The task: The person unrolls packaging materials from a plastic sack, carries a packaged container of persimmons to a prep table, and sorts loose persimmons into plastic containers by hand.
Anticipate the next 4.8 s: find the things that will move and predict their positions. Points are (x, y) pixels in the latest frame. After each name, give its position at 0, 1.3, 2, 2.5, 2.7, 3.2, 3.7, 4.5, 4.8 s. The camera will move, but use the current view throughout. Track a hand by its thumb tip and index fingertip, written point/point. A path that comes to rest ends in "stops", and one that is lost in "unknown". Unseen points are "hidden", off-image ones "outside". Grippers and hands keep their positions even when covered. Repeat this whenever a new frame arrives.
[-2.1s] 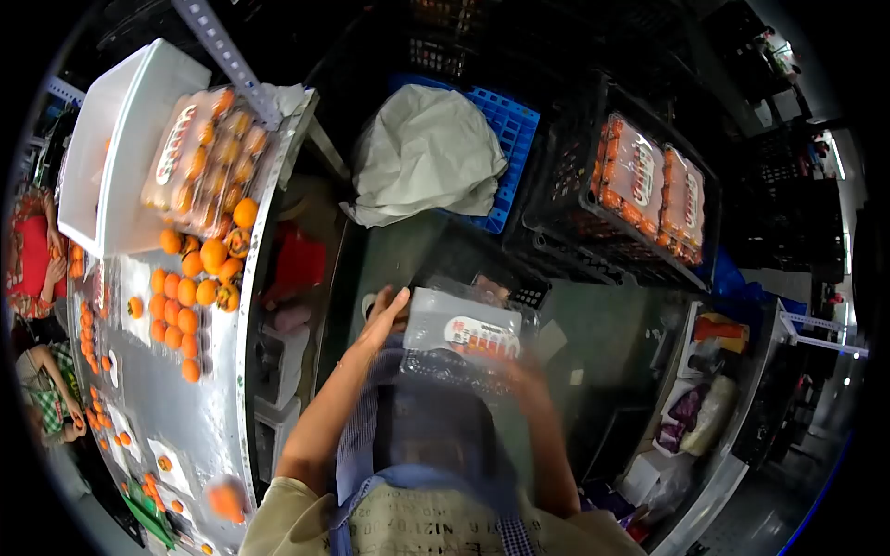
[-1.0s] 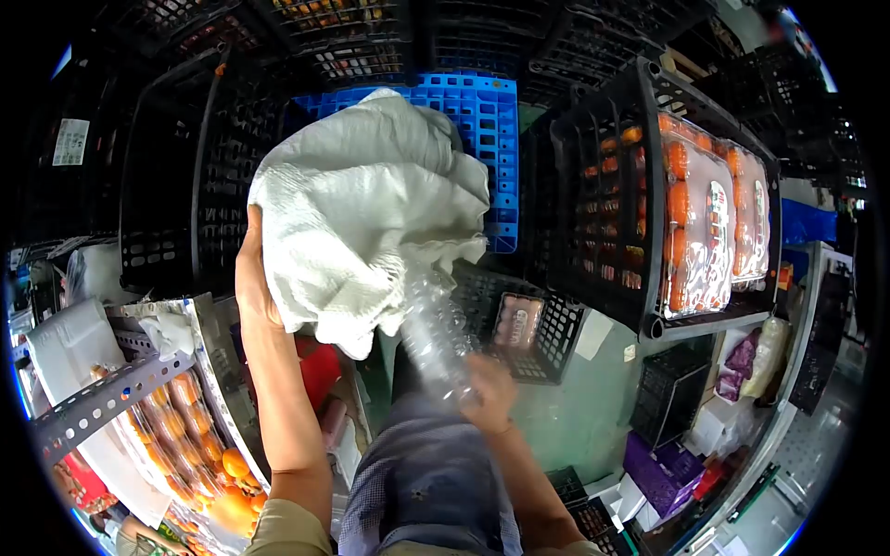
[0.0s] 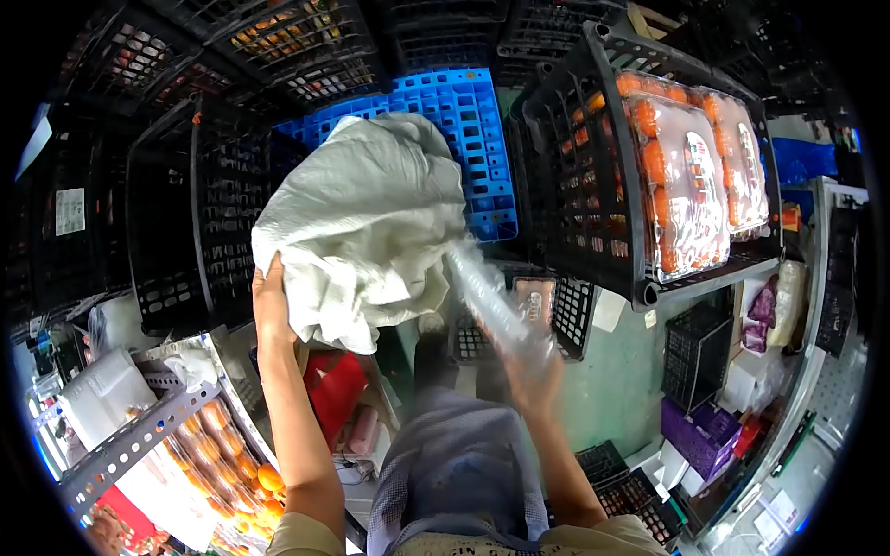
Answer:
white woven plastic sack: (362, 225) (440, 312) (314, 133) (359, 170) (368, 177) (382, 248) stops
left hand: (277, 255)/(283, 245) (440, 415)/(445, 369) (180, 146)/(165, 127) (301, 257)/(291, 262) (319, 274)/(308, 269) (403, 343)/(395, 330) (491, 449)/(497, 446) (544, 423)/(547, 419) (546, 409)/(549, 405)
right hand: (500, 362)/(527, 339) (410, 281)/(407, 266) (518, 330)/(514, 325) (508, 357)/(507, 351) (514, 360)/(510, 356) (557, 362)/(553, 356) (607, 378)/(602, 376) (548, 339)/(550, 339) (542, 317)/(551, 322)

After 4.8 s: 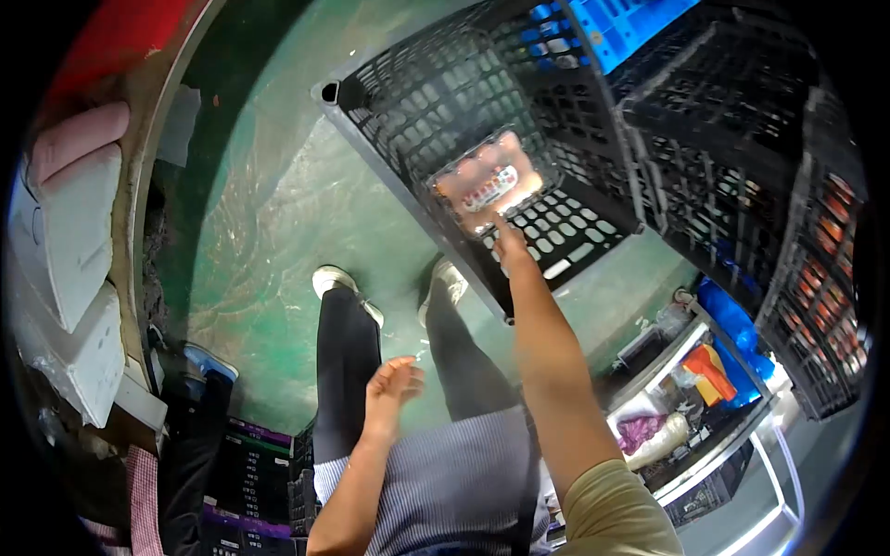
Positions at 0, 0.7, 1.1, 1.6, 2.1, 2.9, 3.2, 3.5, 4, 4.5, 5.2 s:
labeled clamshell container of persimmons: (487, 182) (508, 181) (603, 372) hidden hidden hidden hidden hidden hidden hidden hidden
left hand: (404, 367)/(413, 362) (418, 412)/(423, 406) outside unknown
right hand: (494, 211)/(497, 231) (524, 197)/(517, 197) (646, 520)/(621, 480) unknown

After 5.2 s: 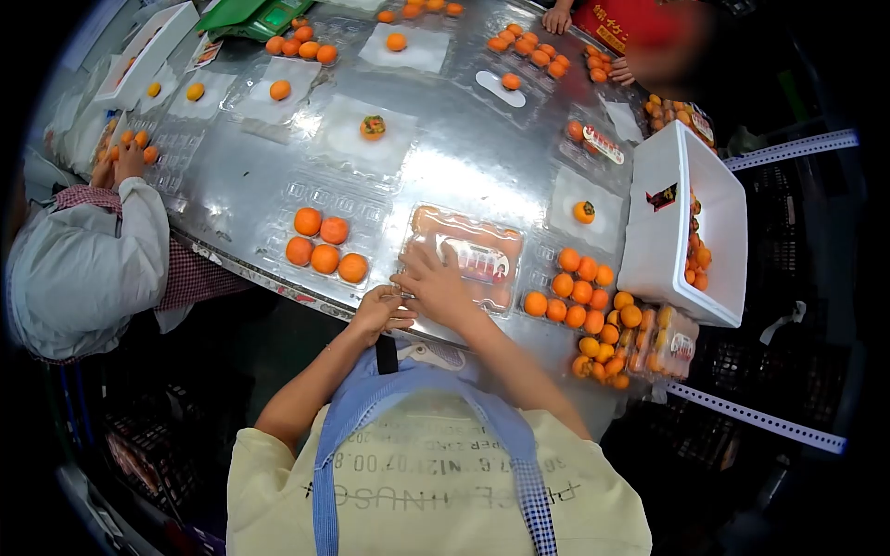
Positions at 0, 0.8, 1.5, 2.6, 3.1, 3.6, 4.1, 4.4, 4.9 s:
left hand: (402, 297)/(404, 296) (402, 287)/(399, 287) (394, 289)/(388, 286) (496, 283)/(489, 273) (495, 282)/(489, 279) (513, 238)/(507, 241) (528, 169)/(505, 177) (515, 155)/(509, 176) (454, 189)/(463, 177)
right hand: (407, 299)/(396, 277) (402, 289)/(400, 273) (454, 209)/(438, 197) (510, 319)/(518, 309) (505, 311)/(504, 310) (497, 319)/(495, 319) (500, 323)/(500, 324) (526, 248)/(528, 237) (502, 213)/(504, 197)

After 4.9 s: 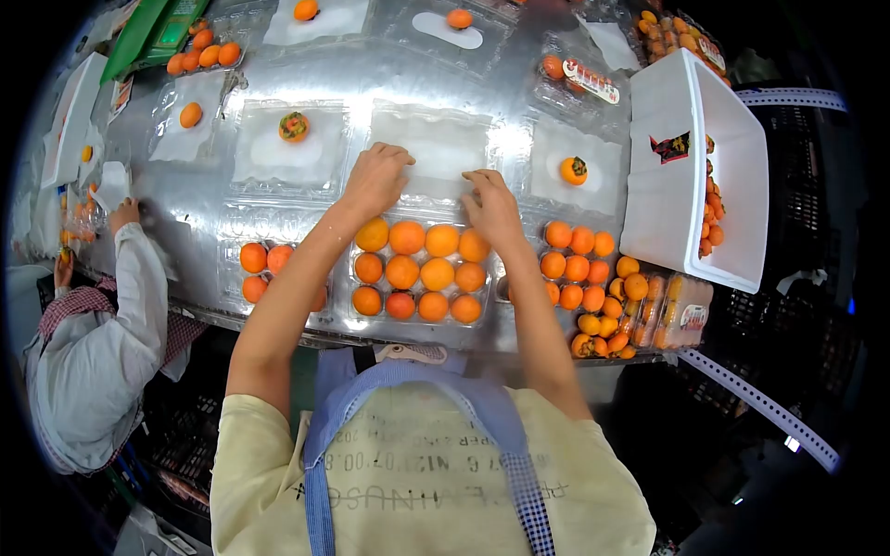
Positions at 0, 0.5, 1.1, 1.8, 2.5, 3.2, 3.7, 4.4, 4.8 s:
orange persimmon: (470, 277) (470, 277) (470, 277) (468, 294) (470, 297) (438, 168) stops
right hand: (467, 196)/(467, 175) (497, 252)/(497, 243) (488, 289)/(497, 280) (464, 305)/(487, 291) (466, 304)/(484, 285) (431, 165)/(451, 166) (583, 232)/(589, 217) (606, 242)/(621, 229) (504, 300)/(507, 288)

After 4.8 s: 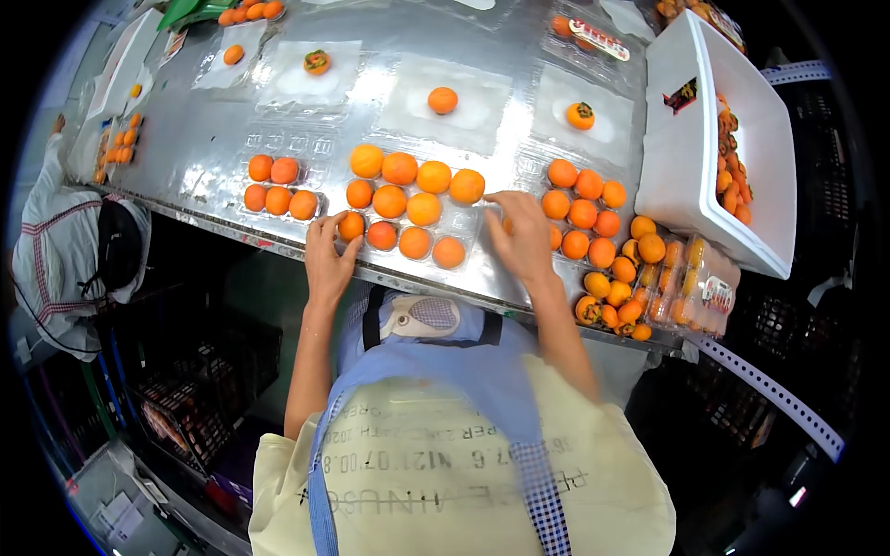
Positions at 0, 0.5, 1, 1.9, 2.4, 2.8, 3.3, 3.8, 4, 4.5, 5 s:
reddish-orange persimmon: (382, 235) (382, 235) (379, 236) (766, 163) hidden hidden hidden hidden hidden hidden hidden
orange persimmon: (389, 202) (389, 202) (389, 202) (389, 202) (393, 202) (389, 204) (437, 220) (800, 207) hidden hidden hidden
left hand: (357, 239)/(344, 214) (359, 238)/(348, 210) (343, 232)/(350, 213) (349, 225)/(352, 212) (398, 211)/(380, 179) (391, 215)/(385, 182) (418, 236)/(412, 191) (357, 204)/(352, 183) (342, 196)/(338, 178) (370, 199)/(349, 182) (363, 199)/(354, 182)
right hand: (488, 214)/(491, 200) (397, 255)/(406, 232) (373, 248)/(377, 223) (764, 165)/(801, 180) (479, 217)/(477, 207) (458, 236)/(455, 227) (421, 234)/(433, 192) (807, 214)/(771, 163) (545, 173)/(549, 154) (414, 223)/(415, 196) (423, 226)/(425, 194)

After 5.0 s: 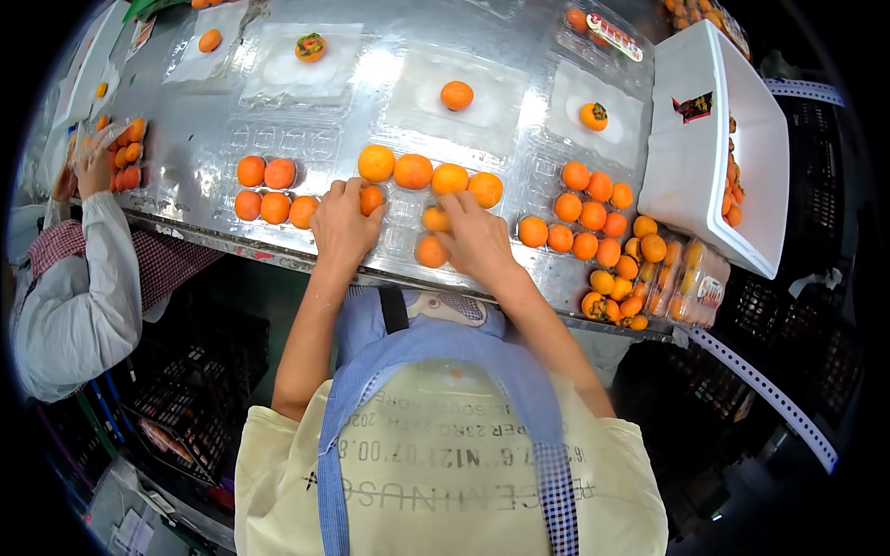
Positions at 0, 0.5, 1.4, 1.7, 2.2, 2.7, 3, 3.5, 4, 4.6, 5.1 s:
orange persimmon: (369, 199) (367, 199) (442, 228) (685, 194) hidden hidden hidden hidden hidden hidden hidden
orange persimmon: (431, 252) (431, 252) (431, 252) (431, 252) (431, 251) (428, 250) (416, 241) (422, 248) (428, 245) (437, 254) (435, 250)
orange persimmon: (466, 258) (466, 258) (466, 258) (466, 258) (468, 256) (467, 261) (468, 261) (509, 258) (519, 246) (479, 261) (471, 258)
left hand: (375, 206)/(364, 187) (364, 208)/(359, 189) (416, 217)/(439, 217) (409, 222)/(409, 205) (431, 267)/(433, 232) (433, 268)/(421, 233) (392, 229)/(429, 214) (402, 231)/(438, 223) (416, 232)/(444, 222) (434, 270)/(444, 240) (429, 259)/(437, 240)
right hand: (443, 235)/(445, 202) (443, 235)/(442, 205) (435, 256)/(448, 202) (679, 202)/(683, 182) (471, 273)/(476, 244) (468, 272)/(473, 247) (466, 271)/(470, 244) (532, 234)/(492, 239) (543, 229)/(504, 227) (471, 278)/(480, 242) (483, 216)/(495, 183)

